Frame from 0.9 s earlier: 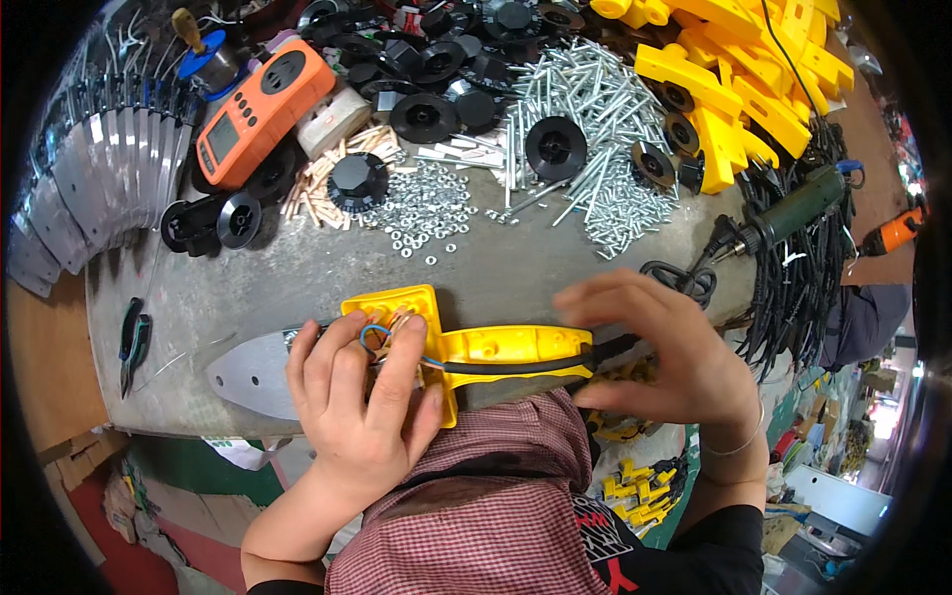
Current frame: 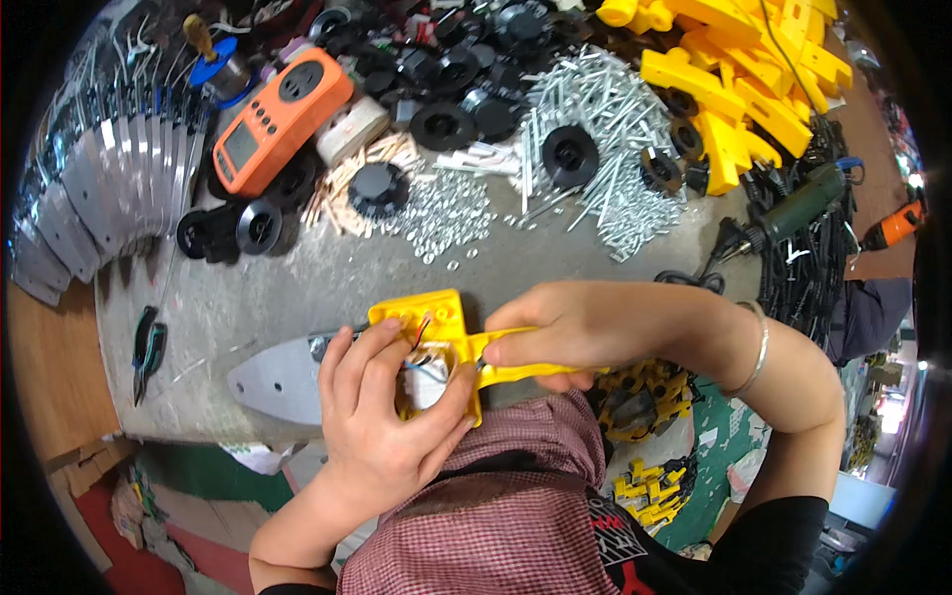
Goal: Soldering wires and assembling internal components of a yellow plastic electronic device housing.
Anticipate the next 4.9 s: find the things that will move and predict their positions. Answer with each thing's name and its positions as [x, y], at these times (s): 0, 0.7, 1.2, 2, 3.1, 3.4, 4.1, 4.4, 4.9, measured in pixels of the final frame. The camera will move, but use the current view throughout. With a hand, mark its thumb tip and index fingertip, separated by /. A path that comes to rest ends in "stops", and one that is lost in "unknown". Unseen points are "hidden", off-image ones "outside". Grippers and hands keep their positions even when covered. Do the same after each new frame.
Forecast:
yellow device body with metal plate and cord: [431, 361] [422, 365] [418, 361] [433, 356] [418, 350] [372, 385] [385, 373] [372, 390] [447, 409]
yellow plastic housing cover: [693, 85] [691, 88] [705, 80] [726, 111] [481, 344] [404, 382] [426, 380] [417, 393] [451, 504]
left hand: [455, 425]/[460, 381] [443, 426]/[447, 381] [438, 424]/[439, 379] [454, 416]/[458, 368] [438, 434]/[427, 351] [399, 435]/[354, 329] [392, 428]/[419, 388] [399, 461]/[390, 406] [450, 501]/[383, 418]
right hand: [486, 353]/[517, 378] [698, 110]/[698, 77] [713, 118]/[727, 83] [759, 146]/[760, 110] [532, 347]/[520, 277] [518, 372]/[479, 308] [482, 378]/[542, 337] [495, 396]/[546, 341] [535, 430]/[584, 373]

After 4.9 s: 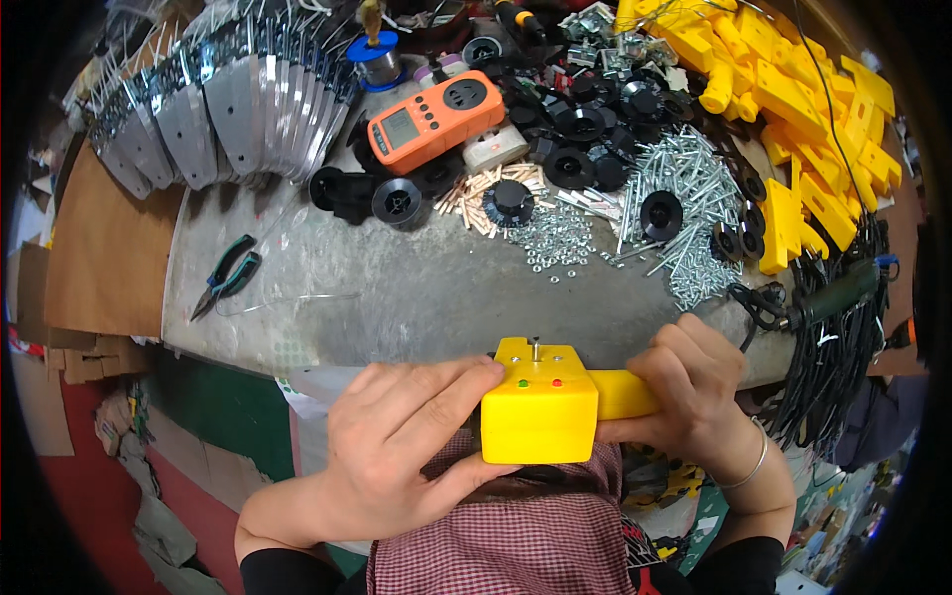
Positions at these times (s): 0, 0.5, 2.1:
yellow device body with metal plate and cord: [535, 381] [540, 381] [529, 306]
yellow plastic housing cover: [538, 442] [538, 442] [539, 365]
left hand: [513, 463]/[492, 367] [515, 462]/[500, 373] [512, 379]/[512, 340]
right hand: [593, 423]/[647, 376] [594, 430]/[656, 389] [566, 334]/[600, 299]

